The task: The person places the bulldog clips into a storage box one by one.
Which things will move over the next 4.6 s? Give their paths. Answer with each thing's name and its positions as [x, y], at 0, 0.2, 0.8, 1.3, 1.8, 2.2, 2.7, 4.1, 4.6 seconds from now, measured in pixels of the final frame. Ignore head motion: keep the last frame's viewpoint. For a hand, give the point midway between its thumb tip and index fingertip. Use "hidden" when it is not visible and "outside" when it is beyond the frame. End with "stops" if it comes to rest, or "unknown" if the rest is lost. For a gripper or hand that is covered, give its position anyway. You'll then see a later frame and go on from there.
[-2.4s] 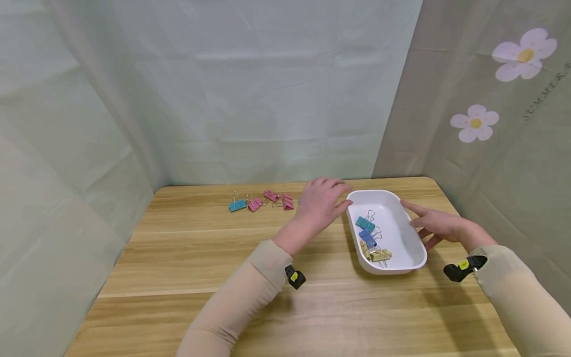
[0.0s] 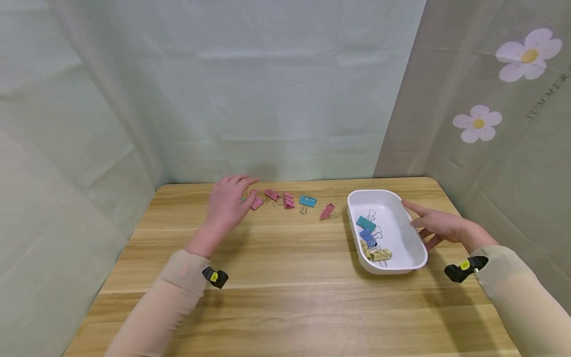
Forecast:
left hand: [247, 186] [241, 186] [222, 183] [218, 186] [222, 193] [226, 195] [228, 196] [221, 202] [215, 204]

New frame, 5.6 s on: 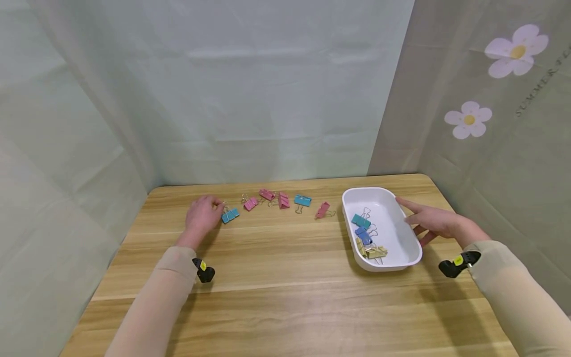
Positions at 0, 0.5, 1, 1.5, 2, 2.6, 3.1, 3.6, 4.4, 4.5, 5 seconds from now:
teal binder clip: [230, 215] [228, 214] [228, 208] [228, 201] [230, 195] [237, 195] [249, 195] [264, 195] [292, 195] [295, 195] [307, 195]
left hand: [210, 205] [209, 205] [210, 198] [212, 192] [212, 186] [220, 186] [234, 187] [250, 187] [280, 187] [283, 187] [296, 188]

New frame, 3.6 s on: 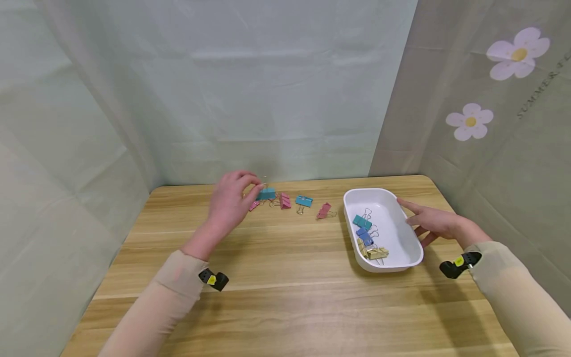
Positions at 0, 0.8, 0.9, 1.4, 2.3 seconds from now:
teal binder clip: [266, 195] [294, 195] [297, 195] [309, 196] hidden
left hand: [252, 187] [282, 188] [285, 188] [298, 188] unknown

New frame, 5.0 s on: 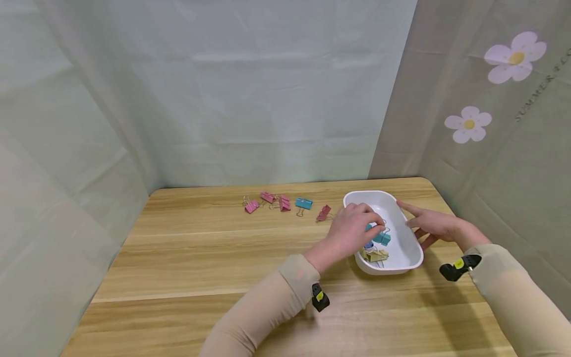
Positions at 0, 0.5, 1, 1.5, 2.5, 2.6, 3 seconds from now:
teal binder clip: [382, 239] [373, 260] stops
left hand: [376, 230] [373, 225] [372, 223] [368, 219] [358, 211] [357, 210] unknown

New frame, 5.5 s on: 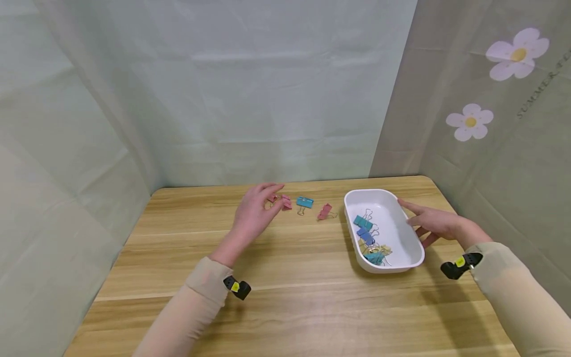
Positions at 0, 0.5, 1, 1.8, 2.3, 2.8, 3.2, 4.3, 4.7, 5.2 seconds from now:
left hand: [276, 193] [264, 191] [256, 189] [246, 187] [239, 186] [235, 186] [233, 191] [232, 197] stops

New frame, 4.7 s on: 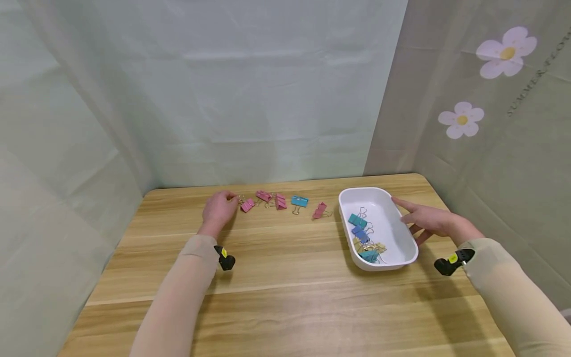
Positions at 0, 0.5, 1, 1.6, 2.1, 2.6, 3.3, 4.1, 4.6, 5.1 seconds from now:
pink binder clip: [247, 205] [247, 205] [247, 205] [247, 205] [246, 206] [244, 207] [239, 202] [243, 197] [244, 195] [249, 192]
left hand: [226, 197] [225, 198] [226, 199] [227, 197] [227, 198] [225, 198] [222, 194] [227, 189] [228, 187] [233, 184]

